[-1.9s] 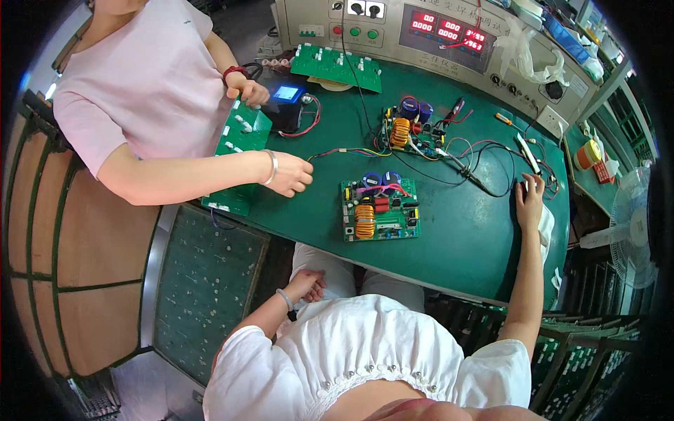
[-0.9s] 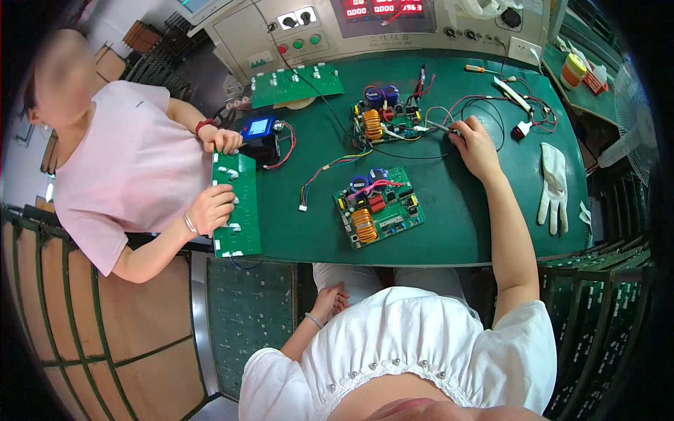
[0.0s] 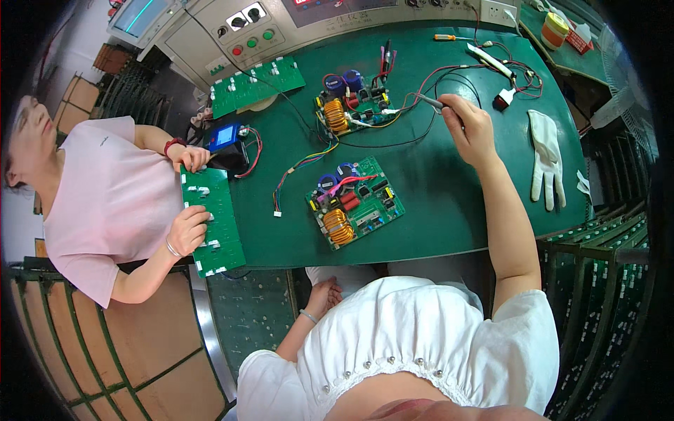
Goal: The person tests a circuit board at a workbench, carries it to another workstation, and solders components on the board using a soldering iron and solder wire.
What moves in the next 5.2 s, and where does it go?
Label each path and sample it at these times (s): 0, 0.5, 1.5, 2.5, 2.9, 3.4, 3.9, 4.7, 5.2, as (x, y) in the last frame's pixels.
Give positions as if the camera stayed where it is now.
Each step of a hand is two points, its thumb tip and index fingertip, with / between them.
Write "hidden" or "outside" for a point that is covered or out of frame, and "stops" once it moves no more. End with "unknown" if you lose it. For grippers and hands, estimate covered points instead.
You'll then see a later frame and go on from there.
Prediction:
green circuit board with copper coil and pink lead: (355, 203) (355, 203) (355, 203) (355, 203) (355, 203) (355, 203) (355, 203) (358, 203) (382, 256)
oscilloscope test probe: (435, 103) (435, 105) (432, 139) (441, 118) (468, 128) (442, 134) (447, 131) (456, 131) (456, 131)
multicolored wire harness with white connector: (294, 168) (294, 168) (294, 168) (294, 168) (294, 168) (294, 168) (271, 150) (291, 180) (291, 180)
left hand: (334, 276)/(338, 289) (333, 276)/(338, 288) (402, 156)/(400, 137) (385, 157)/(383, 152) (389, 195)/(387, 191) (352, 162)/(341, 144) (274, 157)/(272, 153) (338, 251)/(326, 231) (319, 316)/(341, 282)
right hand: (445, 109)/(441, 102) (446, 112)/(443, 104) (438, 142)/(442, 129) (448, 129)/(445, 118) (419, 182)/(417, 164) (448, 149)/(449, 144) (449, 121)/(451, 117) (459, 226)/(459, 225) (452, 286)/(454, 286)

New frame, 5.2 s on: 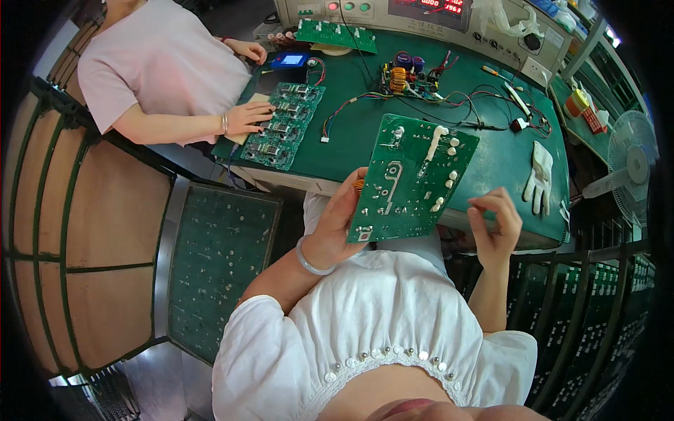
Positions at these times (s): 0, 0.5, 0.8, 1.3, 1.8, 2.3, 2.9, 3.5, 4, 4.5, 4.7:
green circuit board with copper coil and pink lead: (409, 179) (407, 196) (407, 191) (408, 198) (382, 240) (366, 239) (406, 176) (415, 125) (424, 113) (477, 133) (492, 141)
left hand: (358, 189)/(382, 173) (368, 204)/(381, 193) (374, 207)/(380, 191) (371, 194)/(385, 195) (366, 246)/(371, 240) (354, 255)/(352, 245) (404, 204)/(384, 172) (420, 119)/(391, 94) (420, 97)/(389, 77) (500, 95)/(468, 99) (513, 83)/(489, 99)
right hand: (467, 210)/(471, 205) (423, 193)/(440, 182) (422, 181)/(436, 172) (429, 170)/(439, 165) (406, 228)/(414, 226) (386, 240)/(395, 238) (440, 166)/(450, 157) (453, 94)/(456, 91) (460, 78)/(463, 80) (533, 92)/(541, 89) (553, 111)/(560, 112)

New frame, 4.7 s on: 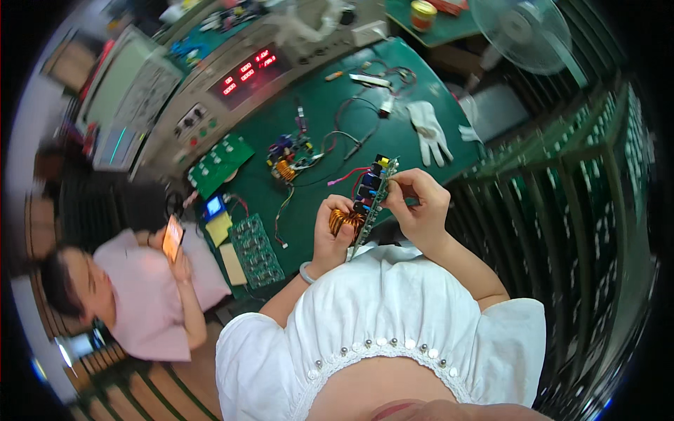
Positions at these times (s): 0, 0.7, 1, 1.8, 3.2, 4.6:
green circuit board with copper coil and pink lead: (369, 202) (517, 272) (531, 310) (485, 408) outside (182, 403)
left hand: (351, 228)/(348, 212) (507, 262)/(500, 248) (526, 300)/(525, 289) (484, 399)/(491, 396) outside (194, 409)/(186, 408)
right hand: (389, 188)/(394, 185) (524, 281)/(533, 285) (531, 324)/(533, 331) (474, 415)/(472, 416) outside (181, 400)/(182, 400)

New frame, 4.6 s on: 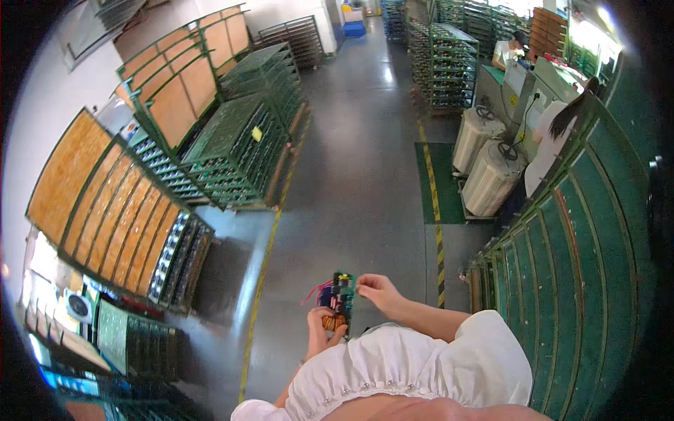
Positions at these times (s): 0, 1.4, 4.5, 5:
green circuit board with copper coil and pink lead: (337, 301) (342, 87) (431, 16) (453, 23)
left hand: (347, 328)/(331, 315) (341, 92)/(337, 88) (425, 15)/(429, 16) (447, 21)/(450, 21)
right hand: (357, 290)/(357, 292) (350, 83)/(349, 86) (443, 69)/(445, 72) (476, 47)/(476, 48)

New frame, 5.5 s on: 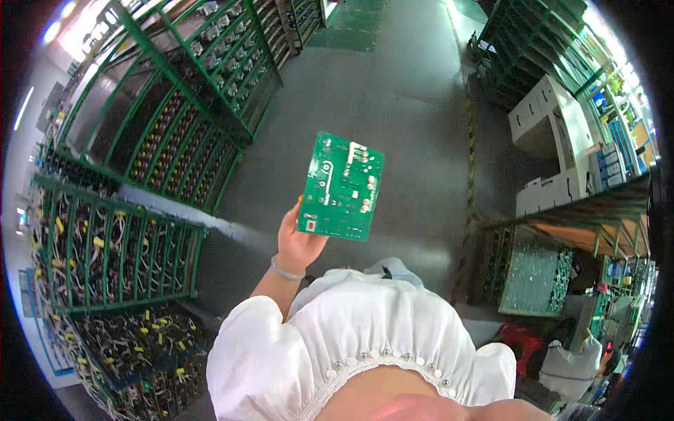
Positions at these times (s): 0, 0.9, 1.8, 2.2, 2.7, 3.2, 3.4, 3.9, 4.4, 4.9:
green circuit board with copper coil and pink lead: (341, 187) (382, 28) outside outside outside outside outside outside outside (508, 2)
left hand: (295, 206)/(315, 194) (366, 29)/(376, 26) outside outside outside outside outside outside outside outside/(507, 0)
right hand: (460, 289)/(453, 283) (450, 55)/(448, 57) (462, 47)/(462, 49) (451, 20)/(451, 21) (474, 39)/(476, 42) (477, 3)/(477, 3) (480, 16)/(480, 18) (493, 35)/(493, 38) (508, 11)/(508, 11) (508, 15)/(508, 16)

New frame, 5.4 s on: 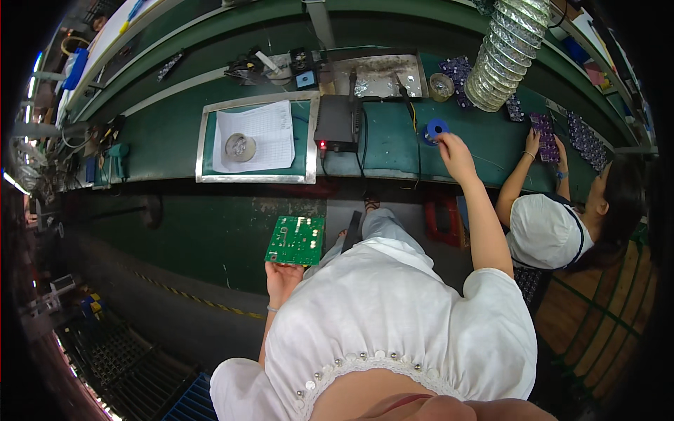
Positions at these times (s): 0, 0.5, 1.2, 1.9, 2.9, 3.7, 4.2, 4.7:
green circuit board with copper coil and pink lead: (295, 241) (291, 238) (294, 230) (291, 229) (296, 233) (269, 221) (268, 209) (321, 186)
soldering iron with black and yellow handle: (408, 102) (406, 99) (409, 102) (408, 99) (406, 92) (403, 87) (411, 102) (425, 118)
left hand: (271, 256)/(279, 255) (268, 255)/(276, 251) (268, 252)/(278, 243) (266, 249)/(275, 242) (270, 255)/(280, 241) (244, 242)/(252, 232) (235, 224)/(251, 211) (283, 191)/(304, 181)
right hand: (443, 146)/(440, 141) (420, 122)/(408, 114) (409, 128)/(414, 121) (418, 122)/(407, 113) (385, 121)/(376, 111) (395, 105)/(385, 98) (412, 123)/(413, 116) (426, 132)/(433, 123)

